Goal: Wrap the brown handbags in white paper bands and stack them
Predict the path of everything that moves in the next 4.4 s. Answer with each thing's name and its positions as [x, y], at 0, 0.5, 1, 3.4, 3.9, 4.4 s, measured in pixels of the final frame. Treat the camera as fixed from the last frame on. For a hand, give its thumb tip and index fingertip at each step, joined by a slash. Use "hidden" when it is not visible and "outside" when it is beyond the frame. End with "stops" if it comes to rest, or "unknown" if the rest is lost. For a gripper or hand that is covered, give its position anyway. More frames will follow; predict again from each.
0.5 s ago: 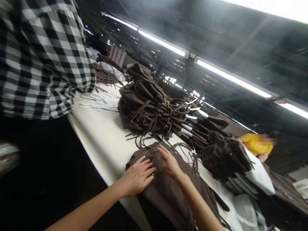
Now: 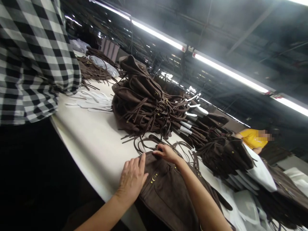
left hand: [144, 170]/[144, 154] [148, 157]/[151, 151] [146, 165]/[155, 163] unknown
right hand: [152, 151]/[156, 153] [150, 142]/[152, 141] [202, 230]/[191, 200] outside outside outside

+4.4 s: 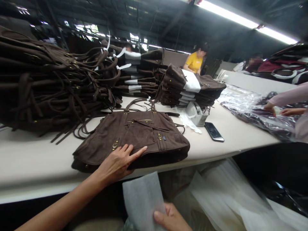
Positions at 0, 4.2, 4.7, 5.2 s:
brown handbag: [135, 140] [148, 164] [211, 66] [124, 152]
white paper band: [143, 205] hidden hidden [152, 149]
left hand: [132, 165]/[146, 147] [157, 193]/[165, 190] unknown

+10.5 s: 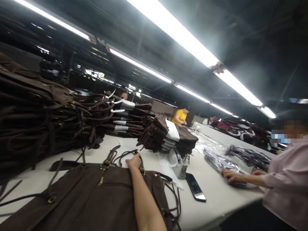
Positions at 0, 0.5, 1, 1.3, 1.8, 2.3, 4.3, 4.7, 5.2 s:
brown handbag: [101, 202] [96, 202] [91, 202] [105, 205] [107, 208] [110, 206] hidden [104, 209] [109, 209]
white paper band: [128, 151] [126, 145] [124, 138] [125, 154] [106, 177] [132, 142] [128, 149] [114, 183] [119, 183]

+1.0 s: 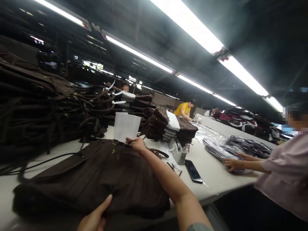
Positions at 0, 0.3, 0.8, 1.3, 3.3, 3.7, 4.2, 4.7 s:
brown handbag: [101, 180] [113, 183] [115, 185] [117, 183] hidden [113, 185] [117, 186] [117, 184]
white paper band: [127, 128] [129, 142] [112, 161] [134, 131] [131, 138] [120, 166] [124, 166] [133, 161]
left hand: [114, 193]/[115, 190] [111, 197]/[115, 192] stops
right hand: [126, 140]/[127, 143] [127, 156]/[129, 150] [111, 185]/[112, 162] [143, 126]/[142, 129] [131, 146]/[132, 144] [129, 168]/[126, 168] [127, 181]/[125, 173] [138, 172]/[138, 178]

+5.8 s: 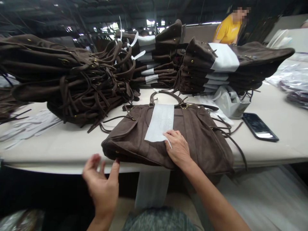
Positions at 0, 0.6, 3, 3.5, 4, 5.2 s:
white paper band: [160, 123] [159, 121] [155, 132] [156, 149] [158, 136] [155, 139]
left hand: [118, 159]/[100, 151] [110, 152]/[119, 145] [149, 194]/[150, 200] [151, 148]/[155, 150] [147, 135]/[152, 131] [153, 129]/[151, 129]
right hand: [166, 139]/[162, 137] [165, 133]/[161, 125] [157, 146]/[153, 141] [157, 147]/[153, 142] [169, 150]/[158, 148] [168, 134]/[169, 124]

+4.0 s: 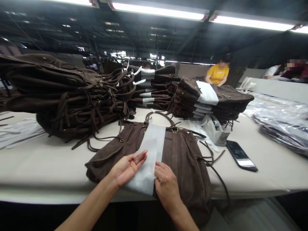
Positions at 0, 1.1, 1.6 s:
left hand: [137, 157]/[143, 153] [144, 151]/[142, 150] [148, 138]/[148, 142]
right hand: [158, 176]/[147, 173] [159, 158]/[160, 147] [152, 156]/[153, 158]

